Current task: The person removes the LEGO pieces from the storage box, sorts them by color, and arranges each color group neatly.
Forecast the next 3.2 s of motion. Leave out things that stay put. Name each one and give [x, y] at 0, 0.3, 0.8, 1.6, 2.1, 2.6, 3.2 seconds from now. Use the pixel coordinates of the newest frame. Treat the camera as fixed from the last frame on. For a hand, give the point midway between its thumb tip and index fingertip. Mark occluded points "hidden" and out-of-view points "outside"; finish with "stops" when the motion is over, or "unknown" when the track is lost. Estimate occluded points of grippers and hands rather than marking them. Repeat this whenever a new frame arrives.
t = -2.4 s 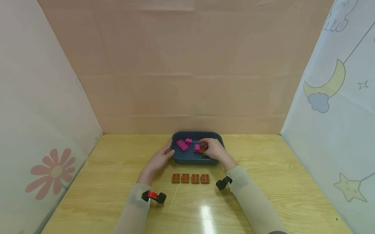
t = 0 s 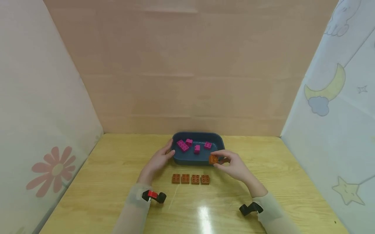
orange square LEGO brick: [213, 159] [217, 169] [217, 178] stops
right hand: [215, 162] [220, 171] [219, 181] stops

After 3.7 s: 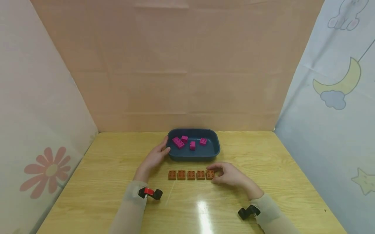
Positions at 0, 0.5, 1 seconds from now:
right hand: [212, 177] [213, 178] [213, 155]

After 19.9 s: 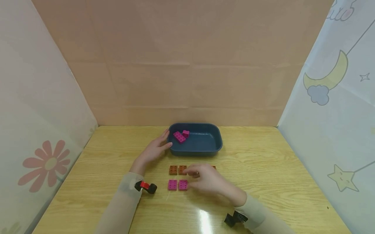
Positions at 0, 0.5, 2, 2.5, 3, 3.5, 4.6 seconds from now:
right hand: [187, 182] [193, 161] [190, 132] [189, 134] [189, 137] stops

